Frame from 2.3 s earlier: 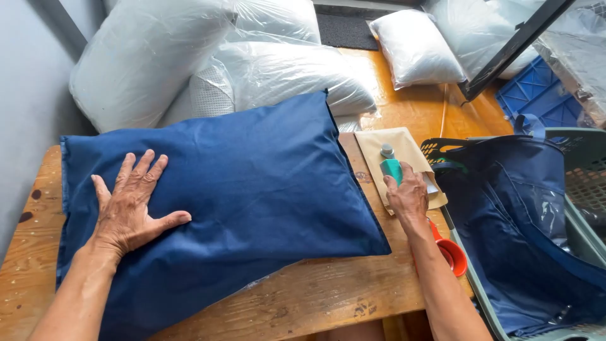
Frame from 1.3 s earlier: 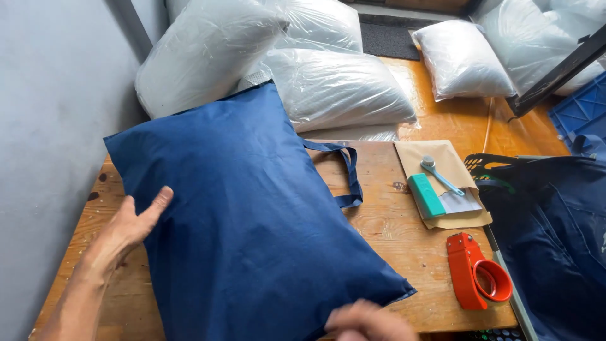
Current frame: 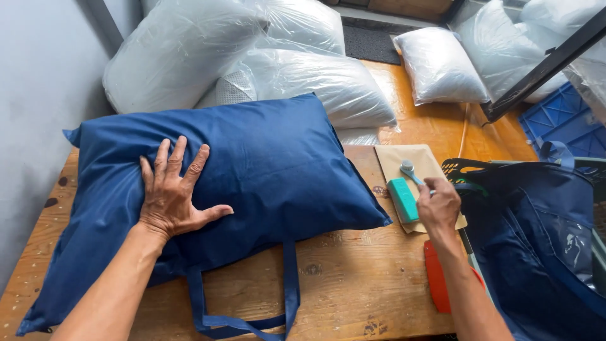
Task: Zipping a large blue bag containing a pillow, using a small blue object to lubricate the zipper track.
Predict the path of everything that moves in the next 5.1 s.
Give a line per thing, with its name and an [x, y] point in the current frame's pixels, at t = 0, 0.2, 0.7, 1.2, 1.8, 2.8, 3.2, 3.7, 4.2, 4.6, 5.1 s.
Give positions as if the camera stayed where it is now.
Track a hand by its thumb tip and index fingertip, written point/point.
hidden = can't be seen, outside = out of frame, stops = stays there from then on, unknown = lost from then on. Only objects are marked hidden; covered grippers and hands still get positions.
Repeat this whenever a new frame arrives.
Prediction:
large blue bag with pillow inside: [213, 188] [215, 188] [223, 189] [232, 185] [229, 191] [225, 188] [223, 187] [225, 184] [232, 184] [230, 186] [235, 183]
small light blue brush: [414, 176] [411, 172] [421, 183] [312, 218] outside outside outside outside outside [204, 335] [196, 331]
left hand: [231, 214]/[207, 150] [231, 217]/[208, 153] [305, 277]/[279, 264] [101, 269]/[70, 275] outside [178, 333]/outside [179, 337]/outside outside [161, 338]/[161, 339] [188, 330]/[187, 318] [169, 313]/[180, 301]
right hand: [421, 185]/[423, 181] [419, 182]/[421, 180] [422, 202]/[421, 191] [295, 215]/[302, 223] outside outside/[203, 334] [207, 340]/[208, 310] [229, 328]/[233, 299] outside/[201, 315] [211, 323]/[216, 294] [209, 311]/[212, 286]

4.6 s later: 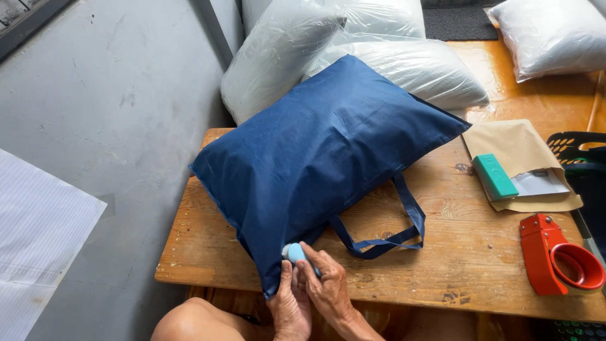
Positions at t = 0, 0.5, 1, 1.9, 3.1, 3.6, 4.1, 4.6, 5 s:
small light blue brush: [297, 255] [291, 251] [338, 211] [332, 211] [347, 217] [327, 201] [362, 204] [333, 212] [343, 209]
left hand: [284, 262]/[282, 256] [270, 247]/[277, 243] [292, 249]/[272, 244] [301, 231]/[298, 232] [303, 233]/[301, 230] [332, 233]/[322, 228] [314, 213]/[317, 209] [311, 210]/[317, 216] [325, 216]/[326, 216]
right hand: [301, 261]/[304, 240] [299, 251]/[301, 233] [337, 222]/[342, 222] [338, 222]/[337, 206] [352, 225]/[358, 231] [324, 210]/[336, 221] [368, 211]/[362, 212] [344, 211]/[345, 214] [337, 217]/[348, 218]

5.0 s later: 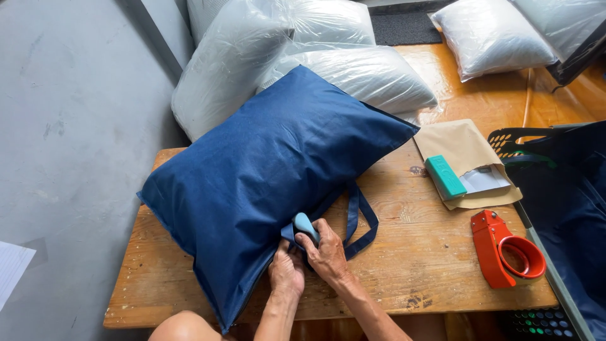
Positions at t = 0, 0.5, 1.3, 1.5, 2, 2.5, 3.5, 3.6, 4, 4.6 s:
large blue bag with pillow inside: [265, 176] [270, 195] [266, 197] [265, 203] [267, 201] [270, 194] [268, 191] [267, 188] [265, 192] [259, 193]
small light blue brush: [305, 226] [322, 226] [332, 216] [356, 213] [370, 194] [359, 198] [340, 197] [330, 201] [302, 220] [379, 162]
left hand: [287, 235]/[289, 235] [262, 260]/[264, 257] [260, 257]/[263, 255] [273, 258]/[269, 256] [323, 243]/[309, 243] [314, 190]/[308, 190] [330, 170]/[325, 189] [328, 165]/[322, 186] [327, 165]/[319, 183] [317, 163]/[316, 179]
right hand: [299, 236]/[311, 235] [318, 238]/[323, 243] [335, 225]/[339, 236] [343, 226]/[358, 226] [353, 210]/[360, 213] [347, 201]/[342, 208] [346, 205]/[342, 212] [331, 213]/[332, 223] [308, 223]/[308, 233] [378, 169]/[374, 177]

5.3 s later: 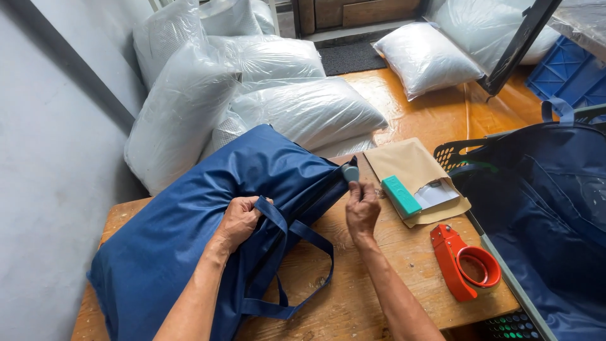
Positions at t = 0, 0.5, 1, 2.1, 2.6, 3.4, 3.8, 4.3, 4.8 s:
large blue bag with pillow inside: [213, 232] [213, 231] [217, 230] [223, 230] [221, 231] [235, 221] [230, 218] [231, 220] [223, 221]
small light blue brush: [351, 175] [340, 182] [340, 178] [248, 282] [278, 265] [319, 242] [309, 260] [280, 281] [273, 310]
left hand: [269, 201]/[269, 216] [271, 201]/[270, 214] [270, 201]/[271, 211] [267, 194]/[257, 210] [285, 219]/[285, 221] [189, 305]/[181, 248] [241, 302]/[227, 277] [280, 334]/outside [280, 340]/outside
right hand: [353, 182]/[352, 190] [348, 180]/[346, 188] [345, 184]/[343, 194] [263, 275]/[269, 280] outside [326, 250]/[329, 250] [306, 274]/[317, 263] [285, 286]/[291, 286] [278, 311]/[289, 314]

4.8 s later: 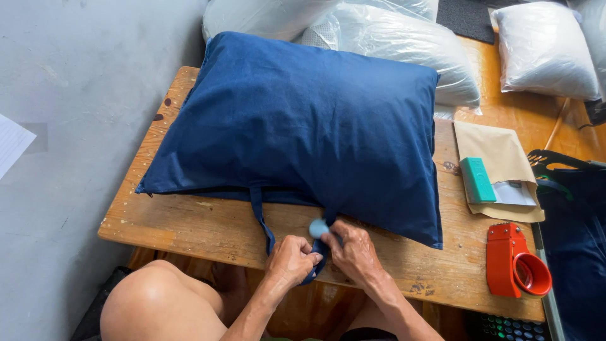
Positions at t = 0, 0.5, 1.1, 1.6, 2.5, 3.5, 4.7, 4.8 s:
small light blue brush: [321, 229] [336, 223] [325, 238] [332, 229] [333, 234] [323, 232] [306, 230] [332, 224]
left hand: [320, 257]/[307, 263] [322, 252]/[316, 253] [330, 207]/[344, 204] [324, 218]/[347, 194] [341, 216]/[340, 200] [303, 235]/[299, 231] [279, 236]/[274, 234] [279, 237]/[273, 235]
right hand: [326, 233]/[334, 239] [338, 229]/[344, 230] [333, 239]/[337, 240] [337, 237]/[345, 243] [336, 241]/[344, 248] [326, 238]/[331, 242] [311, 237]/[320, 245] [334, 231]/[341, 238]

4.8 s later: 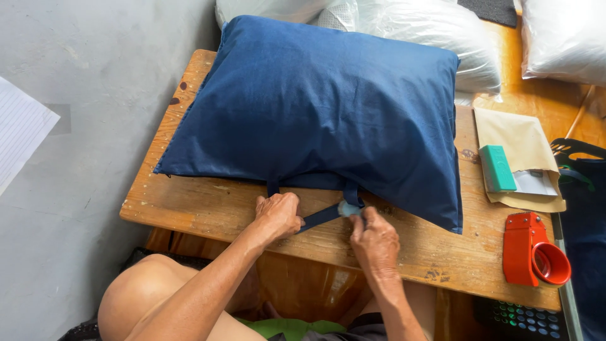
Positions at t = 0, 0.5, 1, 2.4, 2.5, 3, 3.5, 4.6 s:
large blue bag with pillow inside: [324, 112] [323, 115] [324, 118] [330, 123] [329, 124] [330, 122] [327, 122] [325, 117]
small light blue brush: [349, 209] [355, 212] [340, 235] [290, 197] [287, 188] [292, 194] [306, 211] [326, 232]
left hand: [296, 221]/[290, 220] [347, 243]/[340, 215] [371, 297]/[364, 259] [357, 282]/[355, 264] [353, 280]/[350, 270] [355, 285]/[358, 259] [353, 286]/[353, 266] [331, 265]/[330, 268]
right hand: [351, 216]/[358, 223] [361, 217]/[367, 225] [351, 238]/[364, 242] [295, 204]/[309, 210] [290, 194]/[301, 198] [296, 190]/[309, 195] [316, 214]/[326, 222] [334, 234]/[343, 244]

